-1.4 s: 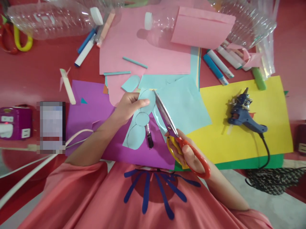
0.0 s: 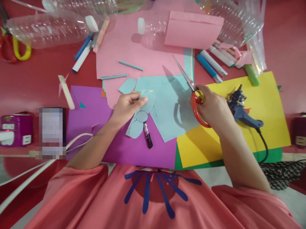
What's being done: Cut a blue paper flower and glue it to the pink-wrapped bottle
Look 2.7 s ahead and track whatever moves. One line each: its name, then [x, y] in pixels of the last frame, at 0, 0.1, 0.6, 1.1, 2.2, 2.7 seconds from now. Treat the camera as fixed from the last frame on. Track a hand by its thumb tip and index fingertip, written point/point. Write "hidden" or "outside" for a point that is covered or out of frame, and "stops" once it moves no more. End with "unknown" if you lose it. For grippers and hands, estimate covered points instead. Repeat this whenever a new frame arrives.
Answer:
light blue paper flower cutout: [142, 116] [142, 117] [146, 125] [157, 103] [134, 93] [130, 91]
large scissors with red and yellow handles: [193, 89] [186, 87] [184, 84] stops
left hand: [151, 99]/[132, 109] [153, 101]/[134, 111] [163, 115]/[145, 120] [150, 100]/[142, 103] [151, 98]/[143, 107] [145, 96]/[142, 105]
right hand: [187, 97]/[190, 90] [187, 97]/[187, 86] [159, 116]/[165, 119] [170, 104]/[175, 110] [194, 90]/[191, 93] [187, 99]/[186, 84]

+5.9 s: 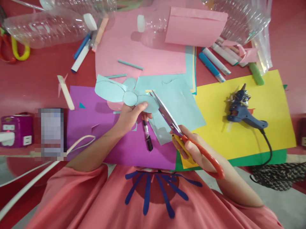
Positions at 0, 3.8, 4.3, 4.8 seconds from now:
light blue paper flower cutout: [130, 98] [141, 97] [143, 94] [143, 93]
left hand: [150, 104]/[149, 112] [152, 106]/[146, 117] [150, 103]/[135, 115] [148, 102]/[132, 115]

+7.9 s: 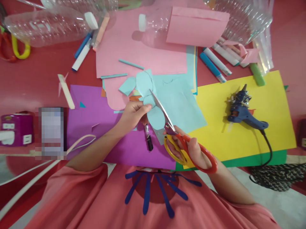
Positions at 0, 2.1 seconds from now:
left hand: [155, 106]/[147, 120] [161, 106]/[145, 123]
right hand: [193, 137]/[162, 140] [194, 139]/[162, 133]

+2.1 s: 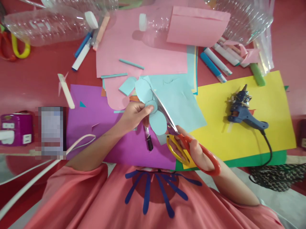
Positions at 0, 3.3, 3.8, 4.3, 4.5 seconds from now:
light blue paper flower cutout: [152, 106] [150, 111] [151, 111] [158, 109] [158, 110]
left hand: [161, 106]/[146, 122] [152, 105]/[137, 116] [150, 104]/[136, 114] [157, 112]/[152, 119] [159, 112]/[153, 120]

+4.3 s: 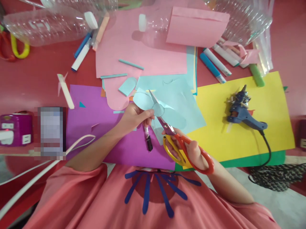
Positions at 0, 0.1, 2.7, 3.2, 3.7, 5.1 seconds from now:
light blue paper flower cutout: [158, 109] [158, 110] [153, 118] [156, 124] [154, 124] [147, 128]
left hand: [157, 112]/[152, 120] [158, 112]/[153, 120] [154, 107]/[149, 116] [156, 112]/[144, 121] [153, 110]/[146, 119] [159, 111]/[152, 121]

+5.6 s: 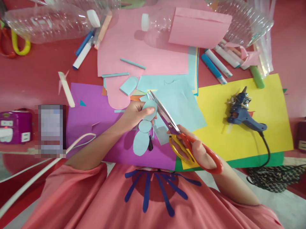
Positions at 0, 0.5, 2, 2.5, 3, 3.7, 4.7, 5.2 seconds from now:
light blue paper flower cutout: [145, 126] [147, 118] [154, 102] [152, 101] [154, 102] [154, 102] [156, 103] [156, 103]
large scissors with red and yellow handles: hidden [187, 113] [173, 78] stops
dark blue hot glue gun: [242, 114] [242, 114] [242, 114] [243, 114] [262, 118] [190, 107] [188, 109] [188, 109]
left hand: [158, 109]/[153, 119] [152, 99]/[152, 112] [158, 107]/[152, 86] [153, 106]/[156, 94] [153, 110]/[158, 95] [157, 110]/[159, 94] [158, 112]/[160, 92] [156, 112]/[160, 92]

